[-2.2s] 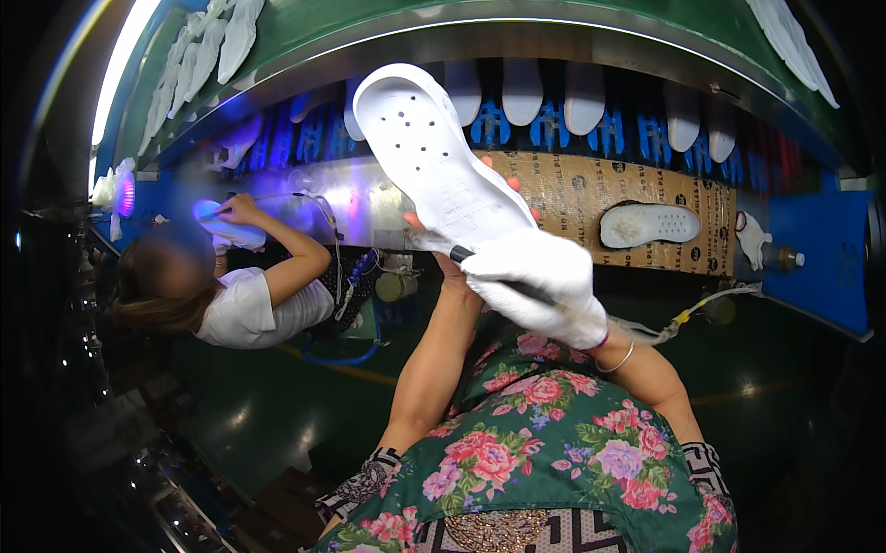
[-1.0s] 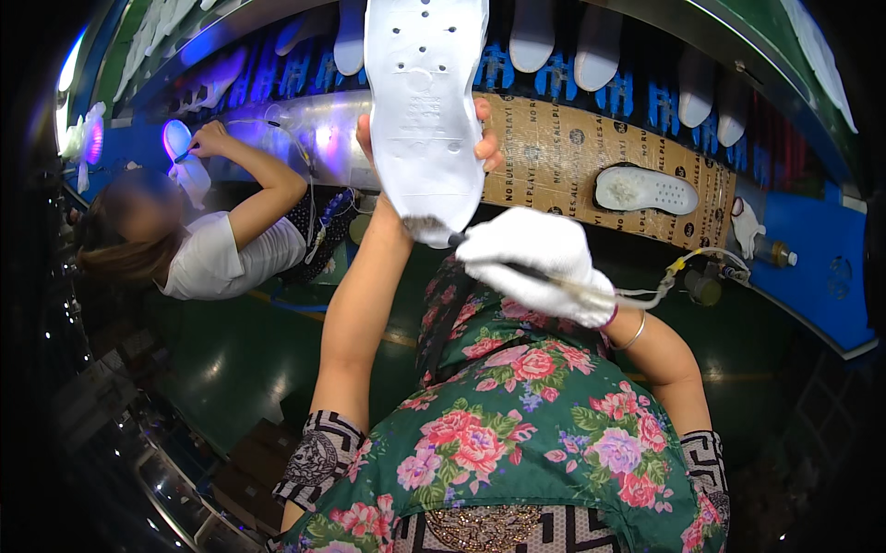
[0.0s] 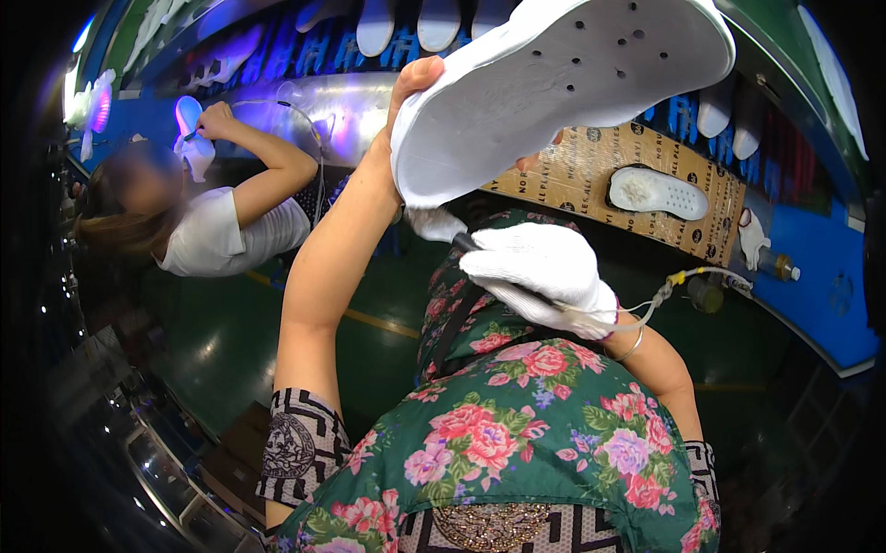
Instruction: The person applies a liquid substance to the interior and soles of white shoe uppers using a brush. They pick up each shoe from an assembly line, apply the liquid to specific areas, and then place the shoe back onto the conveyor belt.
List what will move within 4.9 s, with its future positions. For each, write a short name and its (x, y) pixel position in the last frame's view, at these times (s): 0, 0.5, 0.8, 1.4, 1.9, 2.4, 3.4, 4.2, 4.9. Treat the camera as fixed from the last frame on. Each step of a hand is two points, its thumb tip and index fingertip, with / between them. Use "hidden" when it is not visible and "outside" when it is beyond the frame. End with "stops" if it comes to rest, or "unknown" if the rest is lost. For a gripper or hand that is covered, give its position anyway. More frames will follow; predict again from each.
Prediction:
black-handled glue brush with tube: (473, 249) (483, 220) (531, 165) (601, 139) (578, 148) (578, 152) (594, 151) (544, 139) (530, 168)
white perforated shoe sole: (533, 90) (476, 73) (470, 119) (350, 25) hidden hidden hidden hidden hidden
white perforated shoe sole: hidden hidden hidden hidden hidden hidden (264, 177) (487, 192) (514, 181)
left hand: (411, 52)/(544, 71) (386, 60)/(509, 60) (389, 106)/(483, 102) (269, 109)/(417, 35) outside outside (159, 229)/(161, 205) (417, 152)/(530, 165) (444, 154)/(531, 136)
right hand: (488, 276)/(476, 258) (491, 238)/(486, 219) (521, 172)/(516, 150) (613, 149)/(608, 134) (592, 154)/(590, 140) (588, 156)/(587, 143) (617, 156)/(604, 136) (562, 168)/(561, 142) (542, 183)/(539, 153)

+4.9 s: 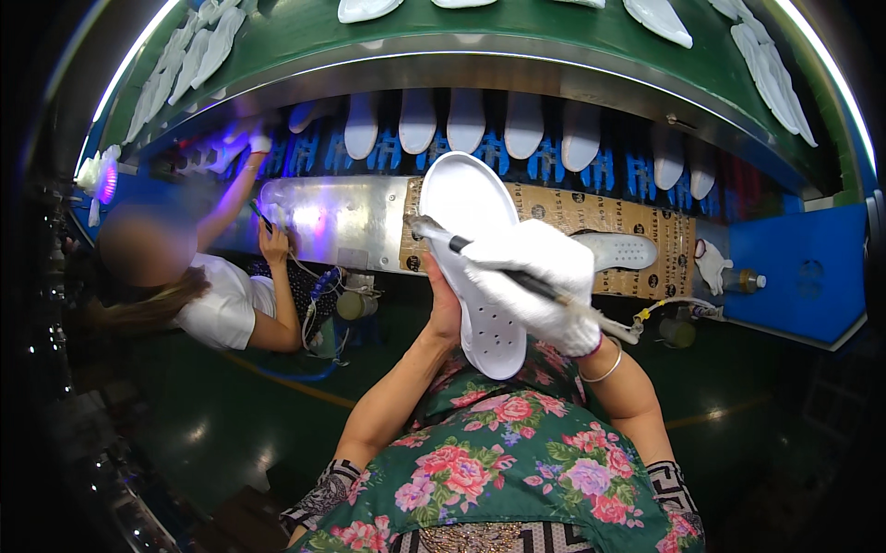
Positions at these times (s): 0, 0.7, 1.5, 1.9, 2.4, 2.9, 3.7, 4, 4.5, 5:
black-handled glue brush with tube: (478, 257) (454, 286) (447, 296) (450, 318) (455, 312) (443, 298) (499, 235) (504, 243) (487, 254) (496, 197)
white perforated shoe sole: (475, 265) (429, 250) (383, 210) (382, 200) (431, 195) (473, 220) (444, 221) (460, 249) (453, 238) (492, 239)
left hand: (416, 250)/(487, 225) (364, 250)/(437, 206) (325, 232)/(431, 205) (320, 201)/(425, 179) (358, 167)/(466, 175) (466, 169)/(492, 193) (417, 187)/(465, 199) (444, 243)/(470, 239) (403, 262)/(464, 216) (441, 254)/(501, 229)
right hand: (489, 267)/(483, 245) (464, 297)/(452, 281) (454, 316)/(443, 305) (448, 328)/(442, 315) (447, 325)/(440, 311) (447, 319)/(438, 305) (503, 240)/(497, 225) (494, 250)/(486, 235) (488, 270)/(484, 247) (494, 250)/(488, 200)

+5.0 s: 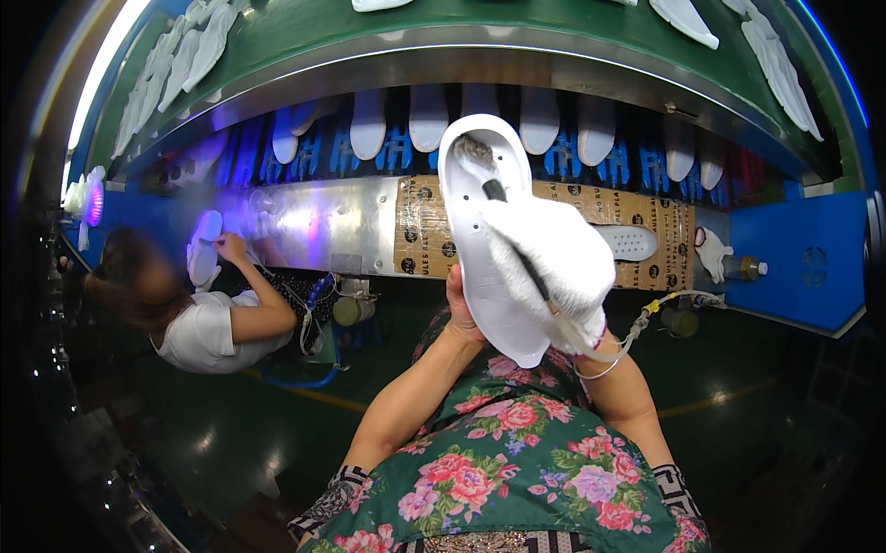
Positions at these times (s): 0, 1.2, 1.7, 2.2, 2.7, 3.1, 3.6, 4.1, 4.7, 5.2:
black-handled glue brush with tube: (504, 207) (460, 253) (457, 287) (467, 278) (440, 299) (427, 309) (437, 218) (417, 297) (496, 236) (497, 255)
white perforated shoe sole: (496, 242) (423, 184) (416, 180) (428, 187) (434, 178) (421, 182) (402, 217) (376, 155) (289, 34) outside
left hand: (445, 261)/(504, 229) (373, 219)/(452, 165) (358, 210)/(458, 161) (360, 182)/(465, 162) (365, 158)/(471, 153) (353, 165)/(451, 155) (356, 209)/(425, 183) (311, 148)/(419, 122) (236, 61)/(333, 7) (360, 22)/(278, 1)
right hand: (503, 262)/(496, 211) (461, 268)/(460, 250) (461, 298)/(453, 283) (466, 304)/(460, 289) (452, 323)/(432, 312) (444, 312)/(438, 295) (449, 234)/(431, 221) (432, 315)/(424, 300) (512, 236)/(507, 222) (508, 250)/(502, 241)

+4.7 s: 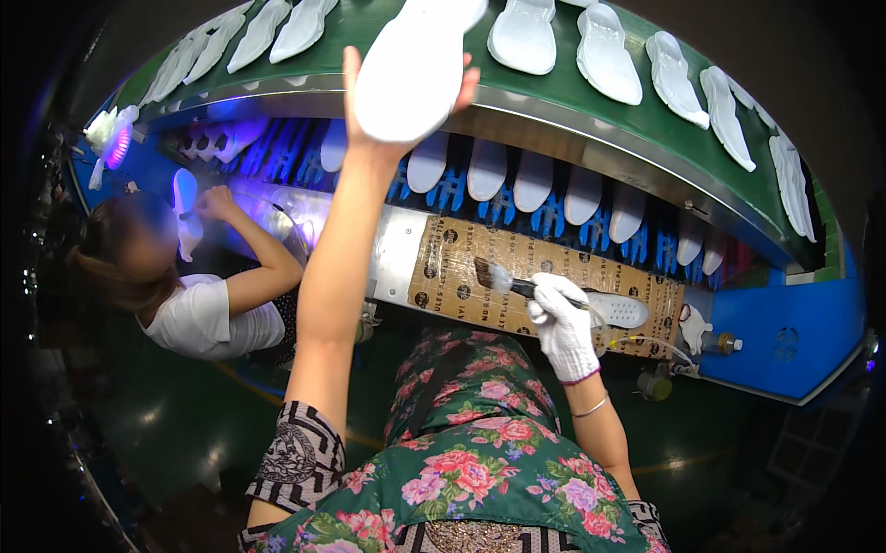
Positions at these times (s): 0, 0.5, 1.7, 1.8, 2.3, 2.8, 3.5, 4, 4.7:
black-handled glue brush with tube: (529, 289) (519, 305) (543, 288) (519, 298) (517, 300) (519, 274) (505, 283) (467, 332) (469, 351)
white perforated shoe sole: (415, 62) (446, 33) stops
white perforated shoe sole: hidden hidden (335, 288) (392, 322) (479, 319) (496, 311) (460, 294) (431, 273) (413, 249)
left hand: (344, 62)/(448, 49) (456, 67)/(388, 17) (238, 247)/(238, 229) (327, 242)/(335, 226) (419, 296)/(507, 310) (449, 296)/(510, 286) (400, 282)/(478, 270) (376, 272)/(480, 267) (355, 253)/(461, 253)
right hand: (543, 291)/(540, 278) (531, 302)/(526, 294) (558, 292)/(556, 279) (536, 307)/(531, 289) (525, 311)/(529, 295) (518, 301)/(513, 281) (507, 303)/(510, 286) (469, 355)/(461, 344) (472, 367)/(469, 354)

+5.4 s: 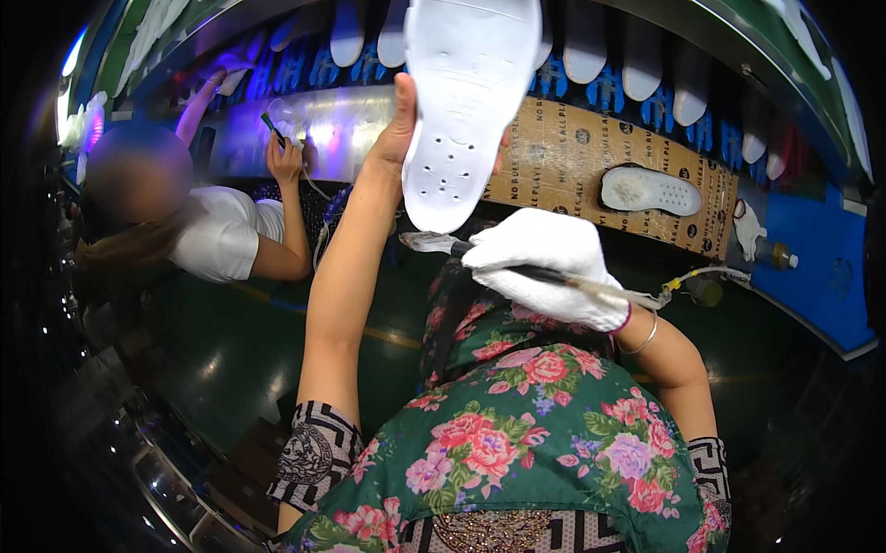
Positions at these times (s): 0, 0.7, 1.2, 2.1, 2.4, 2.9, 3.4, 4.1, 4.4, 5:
black-handled glue brush with tube: (478, 254) (470, 233) (534, 146) (538, 151) (551, 115) (509, 153) (527, 142) (497, 211) (496, 223) (504, 216)
white perforated shoe sole: (464, 100) (493, 146) (444, 127) (504, 160) (531, 162) (500, 125) (479, 92) (438, 86) (440, 101) (466, 112)
left hand: (375, 77)/(499, 87) (507, 98)/(511, 129) (452, 123)/(489, 110) (428, 172)/(515, 141) (475, 188)/(539, 156) (441, 153)/(532, 118) (393, 133)/(497, 77) (360, 132)/(495, 78) (363, 123)/(494, 79) (383, 61)/(524, 53)
right hand: (488, 274)/(480, 262) (482, 255)/(467, 240) (547, 158)/(544, 141) (548, 185)/(546, 154) (547, 188)/(543, 125) (518, 183)/(517, 152) (526, 170)/(531, 145) (497, 242)/(492, 225) (503, 245)/(492, 227) (512, 247)/(504, 226)

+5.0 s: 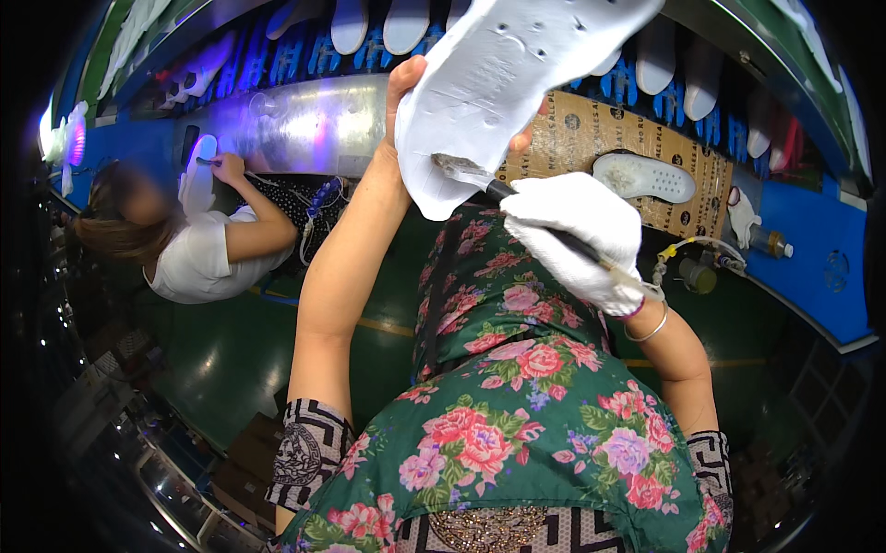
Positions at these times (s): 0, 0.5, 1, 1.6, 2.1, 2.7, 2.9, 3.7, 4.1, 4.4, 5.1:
black-handled glue brush with tube: (512, 198) (484, 224) (549, 86) (556, 146) (550, 164) (585, 150) (530, 165) (575, 135) (565, 134) (536, 158) (497, 206)
white perforated shoe sole: (487, 86) (490, 55) (470, 113) outside outside hidden hidden hidden hidden hidden hidden
white perforated shoe sole: hidden hidden hidden outside outside (288, 147) (414, 224) (523, 197) (505, 185) (475, 154) (413, 124)
left hand: (391, 43)/(531, 39) (408, 39)/(534, 43) (420, 108)/(510, 101) outside outside (185, 166)/(196, 140) (336, 128)/(360, 115) (460, 172)/(536, 158) (420, 158)/(520, 151) (398, 133)/(488, 118) (348, 133)/(474, 111)
right hand: (520, 229)/(513, 207) (492, 250)/(484, 231) (549, 96)/(543, 74) (567, 149)/(564, 137) (557, 165)/(554, 153) (608, 155)/(599, 134) (553, 180)/(540, 153) (567, 155)/(567, 132) (564, 155)/(568, 132) (542, 185)/(542, 160) (498, 226)/(493, 207)

